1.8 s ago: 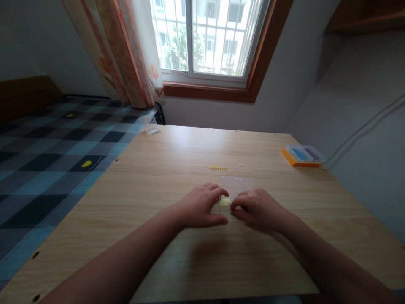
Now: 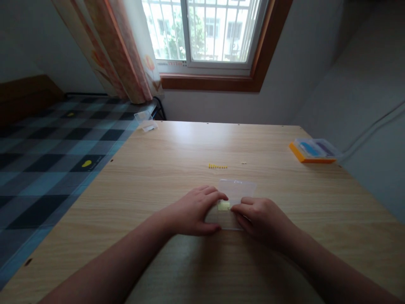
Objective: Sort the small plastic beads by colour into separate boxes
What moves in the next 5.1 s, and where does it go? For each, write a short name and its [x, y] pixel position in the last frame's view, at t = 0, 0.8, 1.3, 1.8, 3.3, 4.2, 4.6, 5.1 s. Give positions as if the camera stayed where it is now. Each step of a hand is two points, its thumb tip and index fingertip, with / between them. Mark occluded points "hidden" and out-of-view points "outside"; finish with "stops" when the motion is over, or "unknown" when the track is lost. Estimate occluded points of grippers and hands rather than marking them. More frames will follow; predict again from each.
pale yellow bead: [230, 209] [230, 210] [230, 211] [230, 211] [236, 216] [231, 212] [229, 211] [232, 208]
left hand: [217, 230]/[228, 204] [218, 230]/[228, 204] [218, 230]/[228, 204] [218, 230]/[228, 204] [219, 230]/[228, 204] [219, 230]/[228, 204] [219, 230]/[228, 204] [217, 226]/[227, 214]

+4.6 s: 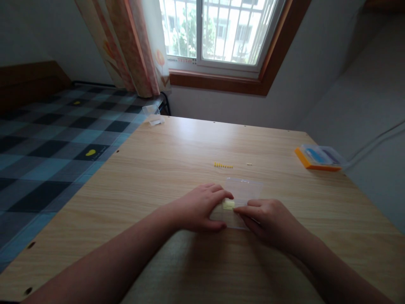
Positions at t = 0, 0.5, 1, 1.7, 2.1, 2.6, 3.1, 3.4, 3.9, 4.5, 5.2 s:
left hand: [223, 228]/[233, 203] [221, 224]/[232, 213] [220, 222]/[231, 213] [220, 224]/[235, 214] [220, 223]/[235, 213] [220, 222]/[234, 214] [219, 219]/[228, 195] [220, 219]/[227, 203] [221, 219]/[219, 218] [222, 225]/[221, 220] [225, 221]/[228, 200]
right hand: [246, 216]/[234, 216] [246, 214]/[237, 216] [243, 211]/[237, 212] [242, 210]/[236, 212] [243, 211]/[236, 213] [242, 210]/[236, 212] [242, 209]/[240, 213] [243, 209]/[240, 214] [242, 209]/[242, 215] stops

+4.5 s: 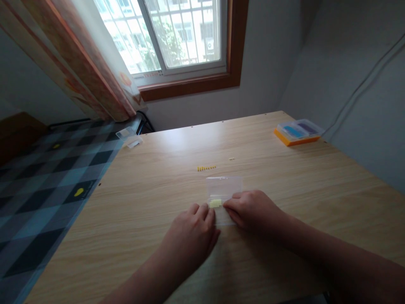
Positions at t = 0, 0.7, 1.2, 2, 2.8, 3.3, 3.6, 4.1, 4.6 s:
pale yellow bead: [234, 159] [234, 159] [234, 159] hidden [226, 204] [224, 212] [222, 212] [225, 213] [224, 209]
left hand: [214, 230]/[213, 225] [215, 225]/[216, 203] [213, 219]/[213, 204] [183, 182]/[181, 197] [192, 186]/[187, 199] [218, 227]/[218, 202] stops
right hand: [232, 211]/[233, 214] [230, 210]/[234, 215] [249, 158]/[245, 157] [229, 159]/[227, 161] [231, 206]/[227, 209] [229, 214]/[228, 219] [228, 214]/[225, 219] [235, 217]/[228, 221] [231, 213]/[226, 217]

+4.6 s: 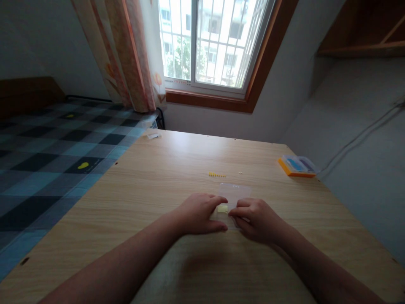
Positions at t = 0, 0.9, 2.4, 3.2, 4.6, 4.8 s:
pale yellow bead: [241, 173] [241, 173] [241, 173] [273, 163] [231, 219] [230, 217]
right hand: [236, 218]/[231, 221] [235, 219]/[231, 223] [244, 172]/[242, 170] [275, 163]/[272, 167] [240, 222]/[235, 228] [237, 220]/[235, 227]

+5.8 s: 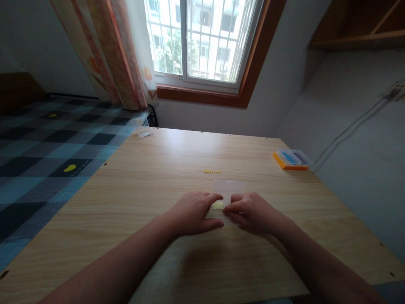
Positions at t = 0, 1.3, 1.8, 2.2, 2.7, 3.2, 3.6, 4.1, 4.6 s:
pale yellow bead: [237, 169] [238, 168] [257, 162] [240, 211] [226, 205] stops
right hand: [230, 214]/[232, 222] [239, 170]/[237, 168] [254, 163]/[256, 169] [240, 212]/[239, 214] [231, 208]/[229, 211] [233, 209]/[230, 214] [233, 210]/[231, 215] [233, 210]/[232, 216] [231, 208]/[227, 213]

